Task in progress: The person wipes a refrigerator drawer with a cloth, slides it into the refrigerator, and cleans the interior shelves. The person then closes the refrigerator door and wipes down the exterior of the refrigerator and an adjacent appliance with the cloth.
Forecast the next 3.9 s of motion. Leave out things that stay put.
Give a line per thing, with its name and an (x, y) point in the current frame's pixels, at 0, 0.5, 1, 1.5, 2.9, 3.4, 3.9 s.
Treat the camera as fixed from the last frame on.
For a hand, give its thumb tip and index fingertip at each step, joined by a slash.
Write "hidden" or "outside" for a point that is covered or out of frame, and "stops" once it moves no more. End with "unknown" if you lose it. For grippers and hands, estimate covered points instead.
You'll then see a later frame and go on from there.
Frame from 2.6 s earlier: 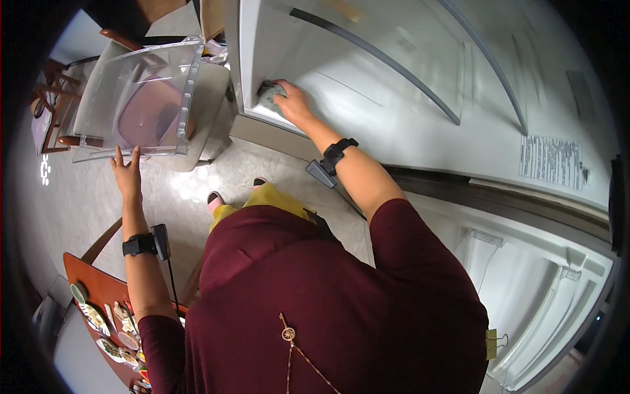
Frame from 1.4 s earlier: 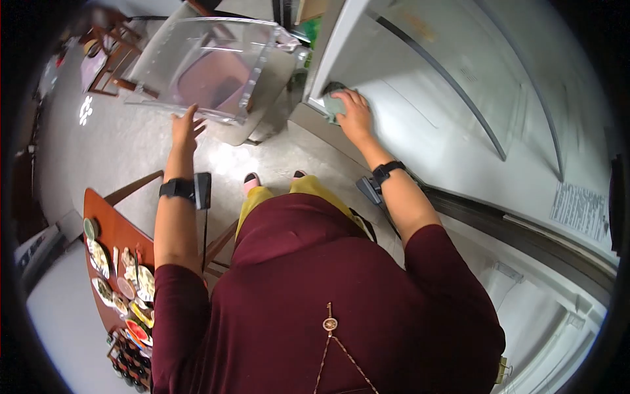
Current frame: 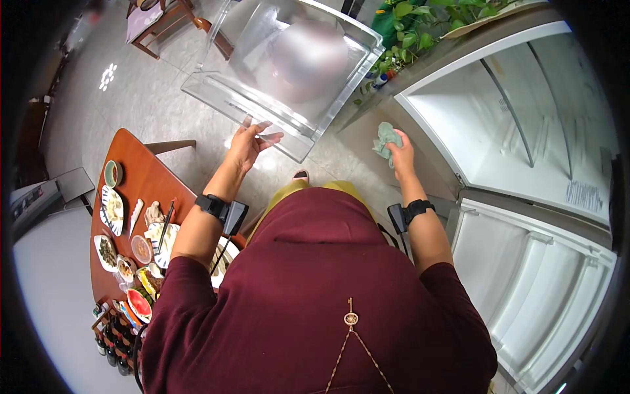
clear plastic refrigerator drawer: (287, 74) (308, 108) (354, 171) (399, 194) (462, 161) (458, 152) (457, 146)
green cleaning cloth: (386, 141) (396, 165) (406, 211) (404, 238) (421, 231) (432, 221) (437, 207)
left hand: (261, 129)/(254, 116) (284, 170)/(266, 155) (313, 226)/(303, 202) (357, 237)/(359, 228) (455, 189)/(449, 183) (451, 181)/(446, 177) (441, 162)/(433, 169)
right hand: (388, 145)/(392, 131) (397, 170)/(402, 157) (405, 213)/(413, 203) (403, 237)/(410, 226) (420, 235)/(427, 223) (431, 224)/(439, 213) (439, 210)/(442, 202)

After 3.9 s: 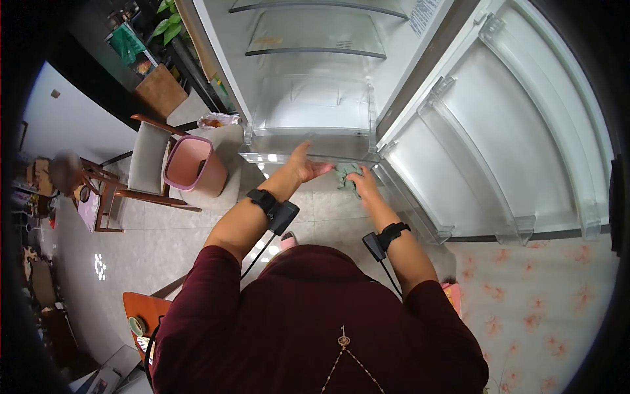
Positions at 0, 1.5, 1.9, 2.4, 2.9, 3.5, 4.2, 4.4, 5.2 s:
clear plastic refrigerator drawer: (312, 120) (315, 103) (314, 95) (316, 92) (317, 83) (319, 71) (316, 79) stops
green cleaning cloth: (348, 175) (345, 148) (341, 141) (340, 141) (344, 141) (345, 138) (318, 106) (271, 120) (288, 154)
left hand: (310, 144)/(318, 154) (299, 120)/(301, 135) (295, 110)/(297, 125) (299, 106)/(303, 113) (298, 88)/(302, 102) (291, 76)/(293, 78) (256, 144)/(255, 148) (251, 136)/(241, 136) (257, 117)/(247, 122)
right hand: (348, 176)/(352, 168) (346, 149)/(355, 137) (342, 141)/(355, 128) (340, 141)/(355, 125) (344, 141)/(358, 128) (345, 138)/(355, 128) (317, 116)/(315, 100) (282, 126)/(269, 117) (302, 152)/(290, 141)

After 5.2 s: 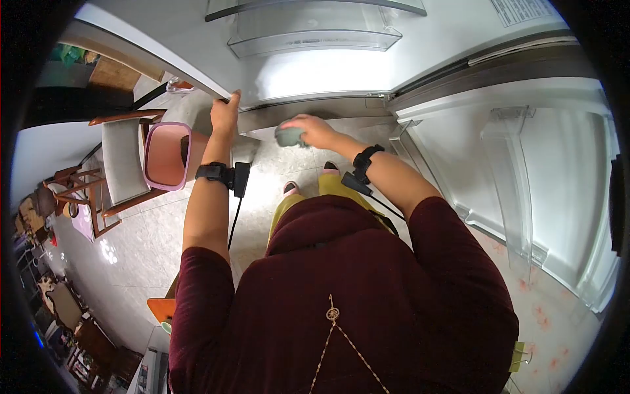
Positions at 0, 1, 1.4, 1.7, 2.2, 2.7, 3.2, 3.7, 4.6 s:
green cleaning cloth: (289, 136) (256, 80) (296, 114) (352, 105) (350, 107) (321, 109) (294, 146) (352, 157) (371, 164)
left hand: (240, 92)/(227, 96) (239, 93)/(224, 98) (238, 93)/(225, 97) (240, 93)/(227, 95) (239, 91)/(226, 95) (240, 91)/(226, 96) (240, 90)/(228, 94) (255, 118)/(251, 118) (365, 152)/(359, 139)
right hand: (306, 130)/(290, 119) (270, 87)/(254, 77) (311, 113)/(293, 111) (358, 115)/(351, 101) (353, 120)/(348, 101) (327, 121)/(320, 104) (302, 145)/(288, 132) (363, 155)/(358, 146) (384, 182)/(383, 150)

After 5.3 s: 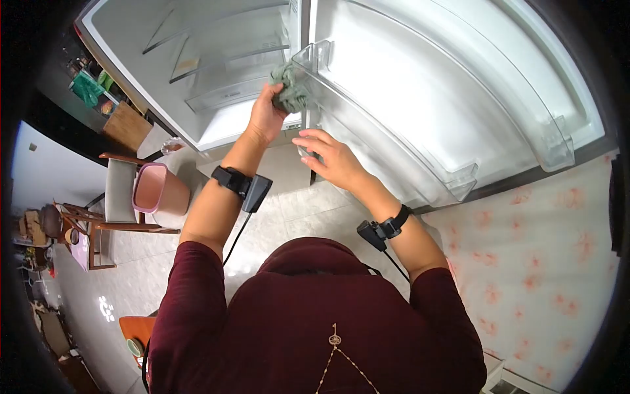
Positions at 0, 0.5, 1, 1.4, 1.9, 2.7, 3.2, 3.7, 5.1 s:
green cleaning cloth: (290, 88) (283, 78) (348, 137) (353, 147) (371, 181) (326, 131) (354, 164) (323, 133) (332, 134)
refrigerator door: (443, 98) (431, 116) (438, 125) (431, 129) (430, 125) (441, 99) (451, 90) (455, 80) (442, 80)
left hand: (280, 83)/(285, 76) (281, 87)/(282, 72) (350, 153)/(350, 135) (331, 132)/(346, 122) (354, 157)/(371, 151) (304, 119)/(322, 107) (329, 137)/(347, 134) (326, 121)/(320, 110) (336, 116)/(327, 99)
right hand: (306, 160)/(298, 143) (341, 160)/(338, 145) (373, 186)/(369, 175) (398, 209)/(387, 198) (412, 223)/(400, 207) (408, 213)/(404, 202) (393, 210)/(392, 201) (451, 210)/(454, 201) (447, 188)/(448, 183)

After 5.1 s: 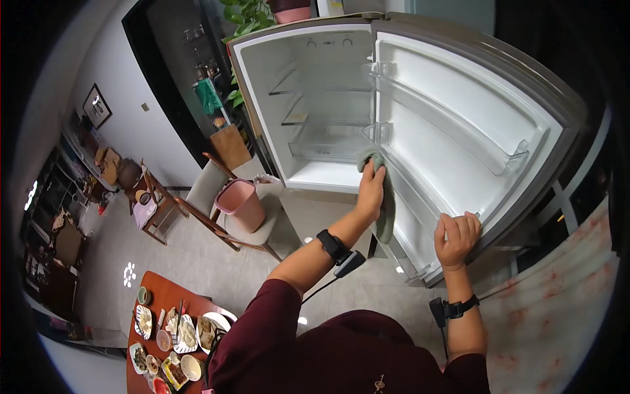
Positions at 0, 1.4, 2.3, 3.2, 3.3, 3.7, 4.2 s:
green cleaning cloth: (378, 182) (366, 206) (369, 228) (383, 217) (378, 214) (376, 222) (386, 182)
refrigerator door: (458, 148) (444, 193) (444, 210) (443, 207) (444, 208) (443, 207) (453, 197)
left hand: (381, 169)/(380, 158) (366, 205)/(362, 201) (365, 211)/(367, 211) (378, 209)/(382, 204) (374, 209)/(378, 202) (380, 235)/(374, 220) (392, 182)/(389, 172)

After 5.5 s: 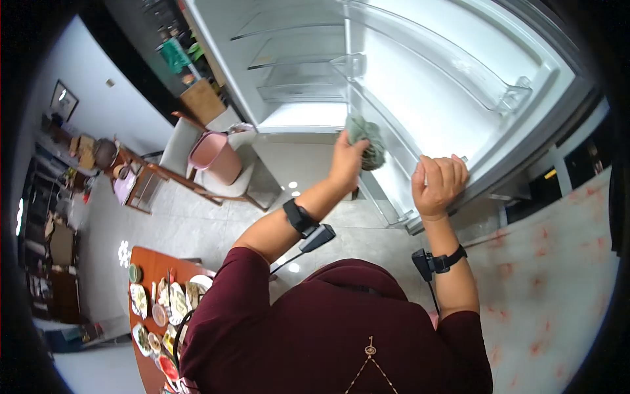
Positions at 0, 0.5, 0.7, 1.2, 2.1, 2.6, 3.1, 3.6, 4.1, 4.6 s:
green cleaning cloth: (366, 141) (381, 163) (375, 165) (360, 156) (359, 167) (376, 165) (367, 165) (334, 171) (287, 184) (217, 189)
refrigerator door: (453, 98) (436, 86) (445, 83) (438, 83) (400, 94) (421, 95) (423, 90) (413, 92) (380, 101) (290, 98)
left hand: (367, 142)/(364, 128) (389, 183)/(389, 163) (385, 188)/(385, 168) (366, 167)/(365, 146) (365, 182)/(366, 160) (382, 181)/(383, 155) (372, 176)/(373, 152) (339, 176)/(335, 150) (291, 186)/(282, 163) (221, 194)/(204, 174)
right hand: (421, 164)/(423, 159) (408, 167)/(413, 155) (398, 173)/(405, 155) (377, 180)/(380, 157) (421, 207)/(433, 190) (481, 191)/(526, 185) (485, 186)/(516, 173) (458, 201)/(486, 180) (389, 215)/(415, 185) (340, 236)/(323, 216)

